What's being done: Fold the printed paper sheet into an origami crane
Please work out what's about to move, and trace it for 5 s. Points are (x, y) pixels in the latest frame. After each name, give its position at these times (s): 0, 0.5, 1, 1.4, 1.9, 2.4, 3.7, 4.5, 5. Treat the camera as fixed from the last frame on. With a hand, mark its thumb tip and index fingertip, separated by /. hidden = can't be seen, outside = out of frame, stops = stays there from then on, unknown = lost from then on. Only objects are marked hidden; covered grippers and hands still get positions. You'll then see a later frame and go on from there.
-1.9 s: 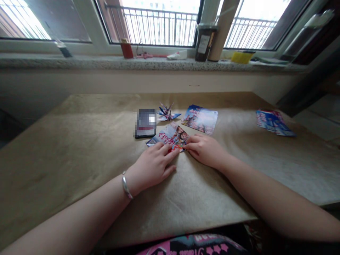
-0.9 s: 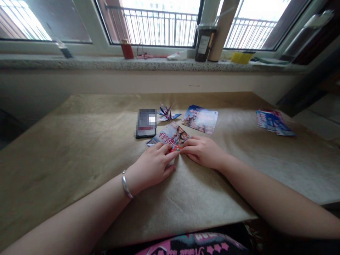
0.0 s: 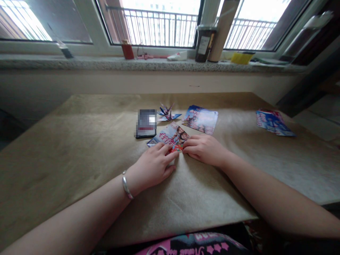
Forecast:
right hand: (187, 152)/(185, 154) (192, 150)/(189, 152) (195, 148)/(193, 152) (199, 147)/(196, 151) (206, 145)/(201, 149) (205, 145)/(201, 148) (192, 151)/(186, 153) (185, 154)/(180, 154) (184, 153)/(181, 154)

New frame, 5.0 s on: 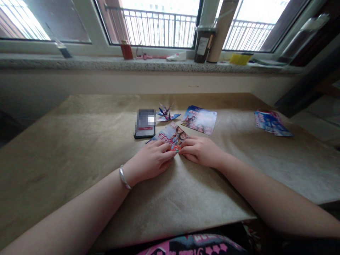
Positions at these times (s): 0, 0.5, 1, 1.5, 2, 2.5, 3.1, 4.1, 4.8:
colorful printed origami sheet: (172, 139) (172, 140) (172, 141) (172, 141) (171, 140) (173, 141) (175, 139) (183, 157) (179, 144)
left hand: (171, 160)/(175, 156) (167, 158)/(168, 160) (164, 160)/(164, 162) (163, 162)/(165, 161) (165, 161)/(170, 158) (164, 161)/(164, 163) (167, 157)/(173, 152) (168, 160)/(174, 161) (167, 158)/(175, 154)
right hand: (183, 154)/(180, 155) (184, 154)/(180, 155) (185, 154)/(180, 155) (184, 155)/(179, 155) (181, 157)/(173, 157) (189, 152)/(183, 155) (190, 147)/(182, 146) (190, 147)/(184, 140) (192, 141)/(186, 135)

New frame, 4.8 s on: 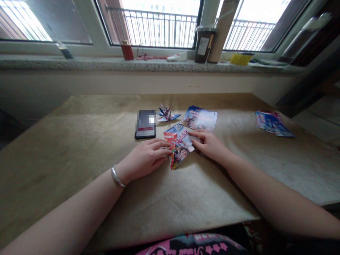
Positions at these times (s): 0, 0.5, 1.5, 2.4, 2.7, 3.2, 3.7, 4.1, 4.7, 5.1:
colorful printed origami sheet: (179, 144) (177, 142) (177, 143) (181, 143) (182, 143) (185, 141) (185, 142) (186, 142) (186, 141) (182, 141)
left hand: (167, 158)/(174, 154) (169, 164)/(171, 154) (169, 158)/(173, 149) (166, 155)/(175, 155) (168, 156)/(175, 155) (169, 163)/(177, 150) stops
right hand: (192, 141)/(186, 135) (188, 147)/(185, 136) (187, 157)/(182, 150) (192, 157)/(189, 160) (191, 152)/(191, 156) (190, 143)/(192, 145) (190, 142)/(192, 144) (192, 141)/(194, 144) (192, 141)/(193, 141) (181, 146)/(183, 145)

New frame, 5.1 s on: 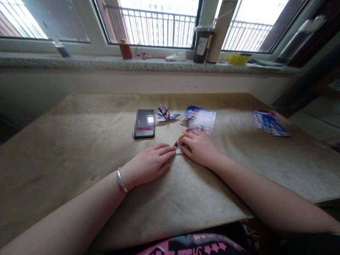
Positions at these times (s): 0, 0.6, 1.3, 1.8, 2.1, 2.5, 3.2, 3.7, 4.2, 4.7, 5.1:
left hand: (170, 164)/(178, 153) (163, 161)/(175, 156) (162, 160)/(172, 157) (163, 162)/(171, 158) (163, 162)/(171, 157) (162, 161)/(171, 158) (160, 159)/(167, 161) (162, 159)/(173, 156) (167, 159)/(172, 157) (163, 159)/(167, 160) (161, 159)/(164, 162)
right hand: (180, 146)/(182, 145) (179, 147)/(181, 148) (179, 148)/(181, 148) (177, 149)/(177, 149) (176, 154)/(174, 156) (177, 154)/(175, 157) stops

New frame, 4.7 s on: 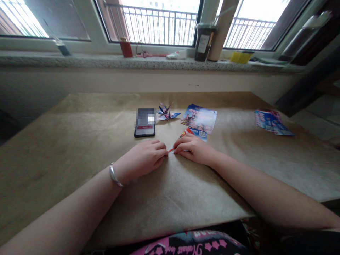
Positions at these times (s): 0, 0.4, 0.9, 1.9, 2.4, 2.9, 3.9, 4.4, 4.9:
colorful printed origami sheet: (186, 136) (187, 136) (186, 135) (185, 135) (183, 138) (182, 136) (179, 140) stops
left hand: (164, 157)/(167, 158) (161, 157)/(164, 160) (165, 157)/(173, 156) (163, 159)/(171, 156) (162, 157)/(169, 157) (168, 158)/(176, 155) (163, 159)/(172, 158) (166, 158)/(176, 154) (165, 158)/(175, 155)

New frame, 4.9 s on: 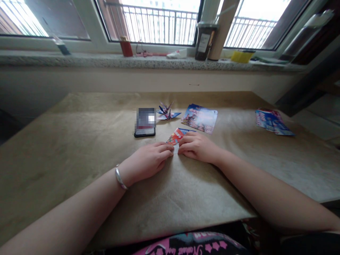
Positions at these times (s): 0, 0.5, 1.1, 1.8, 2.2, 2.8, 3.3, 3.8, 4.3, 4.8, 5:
left hand: (165, 158)/(175, 156) (164, 159)/(173, 157) (168, 161)/(178, 149) (169, 163)/(177, 150) (170, 170)/(176, 151) (170, 170)/(176, 151) (169, 170)/(177, 154) (169, 170)/(176, 154) (169, 170)/(176, 153) (169, 169)/(177, 153) (166, 158)/(174, 146)
right hand: (181, 152)/(180, 155) (187, 150)/(184, 155) (182, 149)/(178, 152) (182, 148)/(178, 152) (182, 147)/(178, 151) (180, 152)/(175, 154) (185, 148)/(181, 151) (192, 144)/(187, 147) (195, 142)/(190, 146) (182, 146)/(178, 139) (183, 146)/(178, 139)

